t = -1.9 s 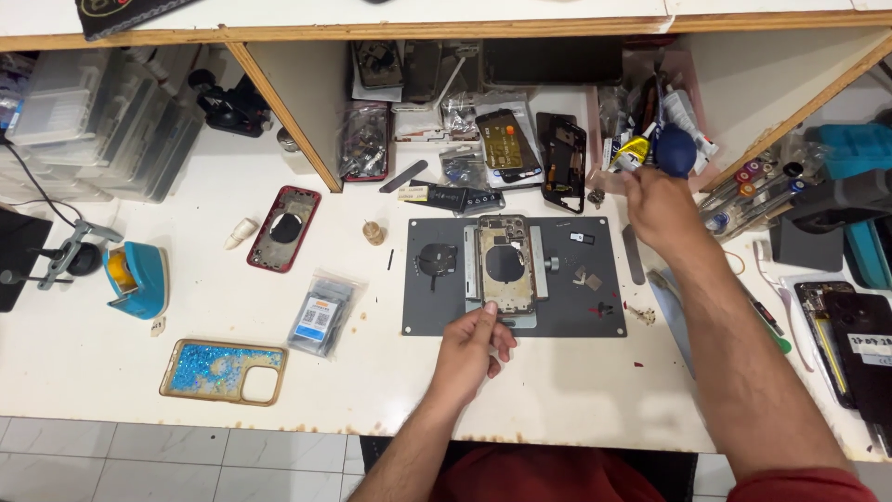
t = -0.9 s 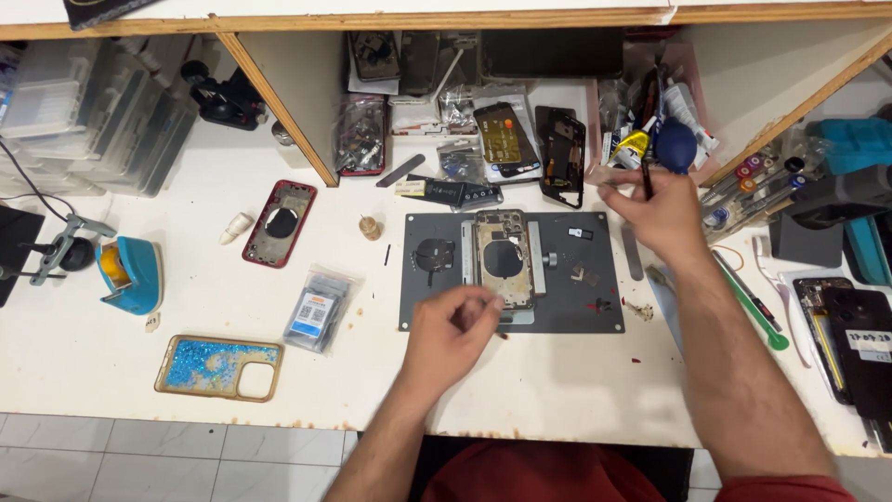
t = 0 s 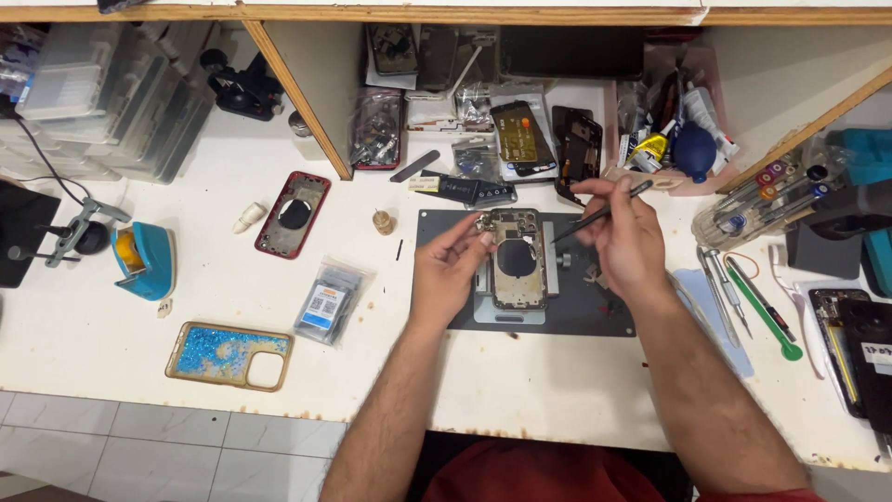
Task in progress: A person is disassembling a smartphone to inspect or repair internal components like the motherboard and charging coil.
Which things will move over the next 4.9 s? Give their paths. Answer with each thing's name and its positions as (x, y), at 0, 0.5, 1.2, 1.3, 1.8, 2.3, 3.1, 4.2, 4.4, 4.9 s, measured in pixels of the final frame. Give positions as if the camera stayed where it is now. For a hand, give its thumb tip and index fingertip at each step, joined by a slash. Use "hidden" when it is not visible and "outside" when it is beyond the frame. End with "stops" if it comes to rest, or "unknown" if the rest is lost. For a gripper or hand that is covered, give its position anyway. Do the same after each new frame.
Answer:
black tweezers: (602, 212) (582, 241) (582, 251) (580, 251) (578, 251) (575, 255) (576, 266) (576, 267) (569, 268) (563, 270)
small metal phone component: (486, 223) (480, 225) (481, 224) (481, 224) (481, 226) (481, 229) (504, 238) (479, 228) stops
left hand: (490, 242)/(479, 213) (474, 233)/(469, 213) (478, 236)/(473, 214) (478, 236)/(473, 214) (483, 239)/(478, 216) (485, 247)/(478, 217) (507, 255)/(499, 223) (487, 242)/(474, 217) stops
right hand: (628, 177)/(575, 185) (564, 242)/(564, 231) (564, 250)/(568, 240) (564, 250)/(567, 240) (559, 251)/(563, 241) (557, 254)/(558, 242) (550, 260)/(553, 253) (543, 266)/(545, 251) (539, 271)/(538, 258) (538, 271)/(537, 257)

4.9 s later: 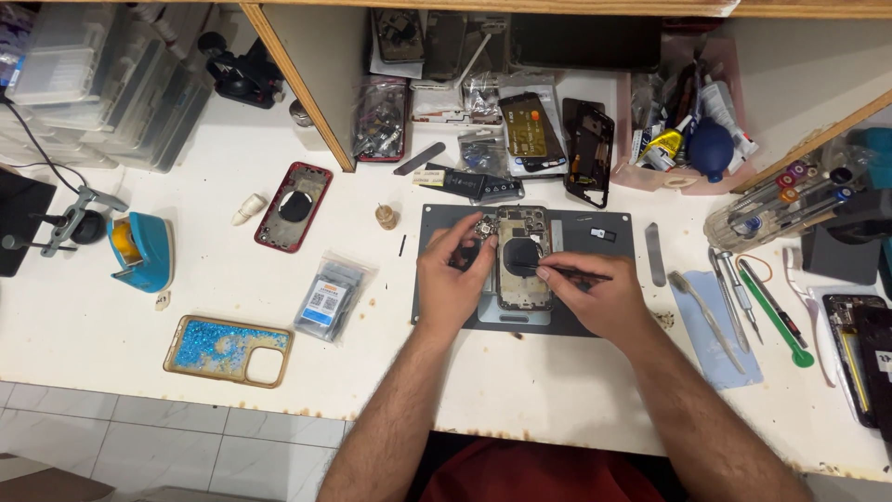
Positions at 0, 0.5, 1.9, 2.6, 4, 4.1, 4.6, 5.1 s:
black tweezers: (569, 272) (564, 273) (577, 274) (598, 280) (586, 296) stops
small metal phone component: (485, 227) (487, 228) (507, 242) stops
left hand: (493, 243)/(478, 217) (494, 244)/(481, 218) (514, 256)/(506, 226) (509, 251)/(499, 224) stops
right hand: (543, 272)/(543, 258) (541, 273)/(538, 264) (548, 265)/(548, 256) (574, 281)/(574, 267) (572, 296)/(568, 287) (572, 297)/(568, 289) (570, 302)/(567, 289) (565, 301)/(562, 290)

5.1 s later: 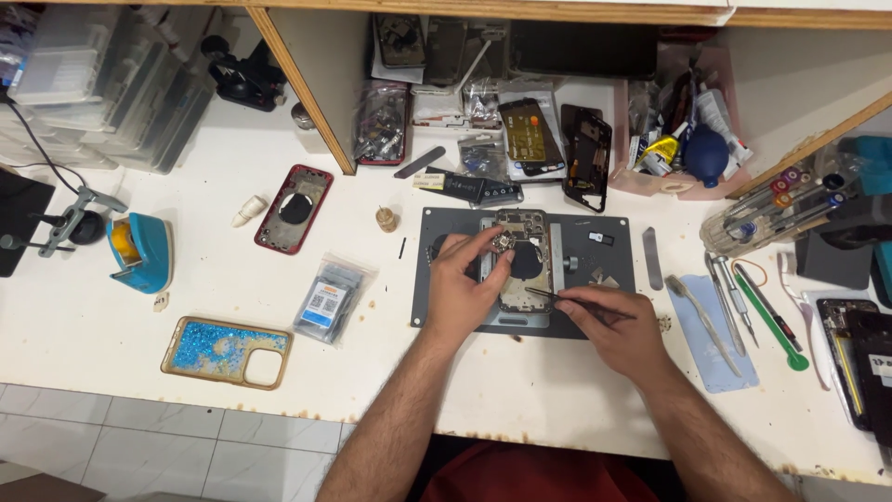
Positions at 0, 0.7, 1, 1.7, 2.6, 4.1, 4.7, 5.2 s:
black tweezers: (580, 303) (583, 300) (588, 279) (587, 274) (642, 230) (568, 198) stops
small metal phone component: (503, 241) (504, 242) (513, 247) (518, 251) (476, 227) (475, 227) stops
left hand: (509, 255)/(499, 229) (511, 256)/(502, 230) (518, 263)/(511, 234) (523, 268)/(517, 239) (480, 239)/(469, 220) (478, 237)/(469, 216) (481, 237)/(470, 218) (474, 236)/(463, 215)
right hand: (564, 303)/(561, 291) (566, 303)/(562, 292) (567, 279)/(566, 267) (563, 274)/(564, 260) (628, 220)/(611, 229) (551, 204)/(555, 215) (558, 204)/(561, 216) (562, 204)/(566, 221)

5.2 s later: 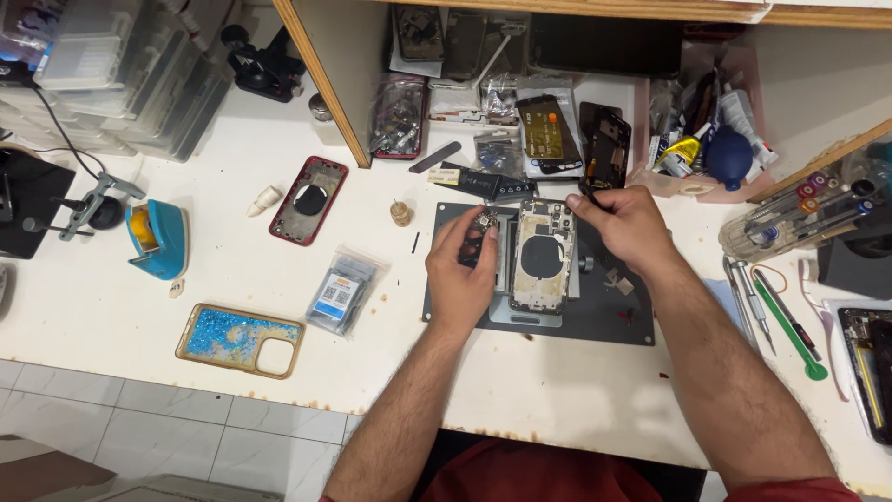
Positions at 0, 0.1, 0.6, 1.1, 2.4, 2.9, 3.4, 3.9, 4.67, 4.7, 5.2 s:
silver phone housing with black charging coil: (541, 257) (541, 253) (573, 224) (604, 226) (535, 251) stops
black tweezers: (591, 197) (593, 194) (650, 175) (690, 172) (576, 200) (605, 196) (630, 229) (647, 235) (625, 261) (624, 261) (626, 273)
small metal phone component: (485, 220) (483, 220) (499, 228) (507, 232) stops
left hand: (491, 231)/(480, 210) (489, 231)/(478, 209) (506, 238)/(498, 216) (511, 245)/(505, 219) stops
right hand: (579, 202)/(583, 220) (581, 199)/(584, 218) (616, 161)/(624, 202) (661, 167)/(674, 208) (565, 204)/(569, 216) (590, 199)/(585, 193) (621, 234)/(604, 230) (643, 228)/(619, 225) (600, 265)/(597, 257) (600, 265)/(596, 257) (596, 273)/(597, 260)

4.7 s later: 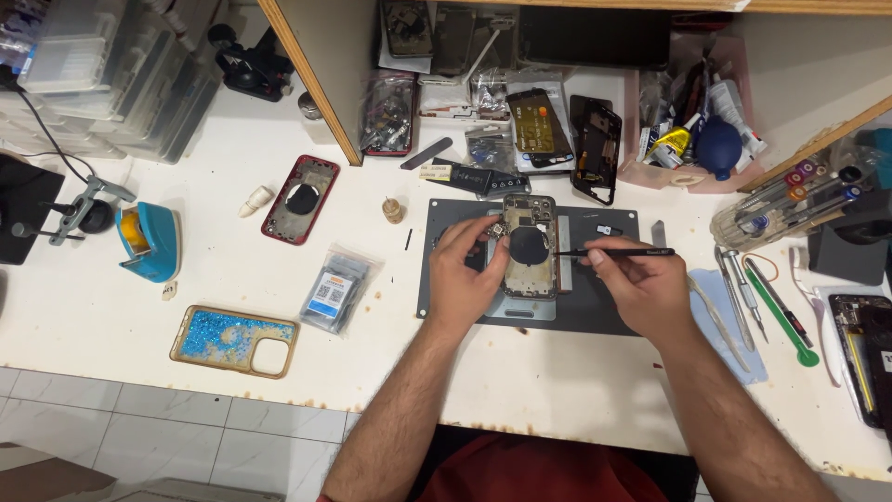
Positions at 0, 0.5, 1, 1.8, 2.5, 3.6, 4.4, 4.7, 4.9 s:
black tweezers: (616, 252) (618, 265) (610, 266) (615, 258) (622, 281) (618, 272) (620, 274) (620, 269) (609, 260)
small metal phone component: (496, 229) (495, 229) (496, 230) (497, 233) (479, 226) (459, 229) (468, 269) hidden hidden
left hand: (504, 241)/(496, 218) (503, 241)/(496, 218) (504, 241)/(497, 218) (504, 245)/(497, 223) (486, 236)/(474, 216) (466, 240)/(456, 217) (467, 282)/(459, 253) (477, 260)/(471, 230) (499, 210)/(491, 191)
right hand: (592, 257)/(588, 250) (588, 265)/(589, 252) (582, 267)/(584, 252) (592, 254)/(594, 239) (598, 262)/(591, 245) (603, 253)/(596, 236) (607, 259)/(596, 241) (612, 257)/(594, 240) (570, 273)/(585, 252)

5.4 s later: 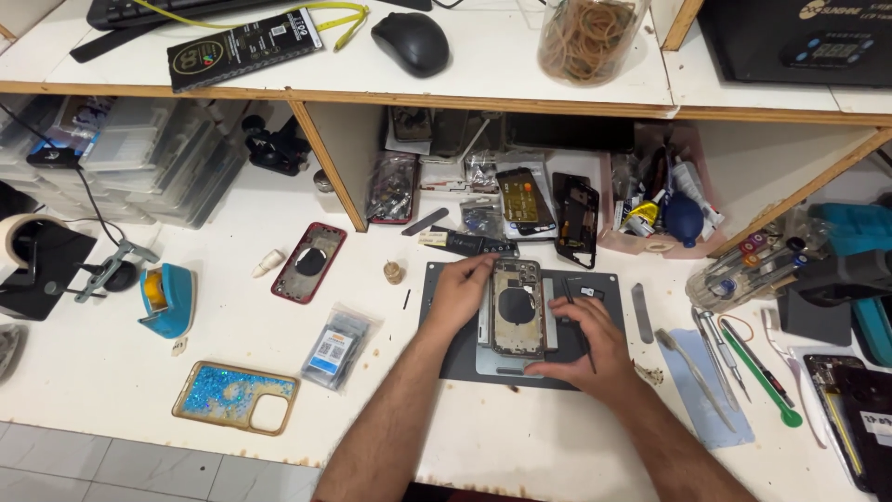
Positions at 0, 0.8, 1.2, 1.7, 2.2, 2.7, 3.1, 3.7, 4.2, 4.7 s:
silver phone housing with black charging coil: (517, 307) (516, 299) (517, 299) (517, 295) (520, 291) (525, 287) stops
black tweezers: (581, 329) (585, 348) (587, 352) (591, 357) (589, 349) (590, 347) (590, 346) (583, 350) (602, 326) (597, 339)
left hand: (487, 259)/(499, 254) (485, 265)/(488, 247) (484, 265)/(489, 248) (481, 263)/(486, 246) (482, 260)/(488, 241) (490, 270)/(488, 238) (501, 274)/(493, 236) (531, 294)/(514, 249) (525, 292)/(510, 242) (541, 318)/(505, 245)
right hand: (528, 366)/(555, 313) (535, 348)/(552, 331) (537, 348)/(550, 334) (540, 343)/(551, 332) (542, 341)/(553, 331) (544, 340)/(557, 329) (542, 341)/(556, 328) (539, 344)/(549, 333) (567, 321)/(577, 312) (555, 349)/(573, 331)

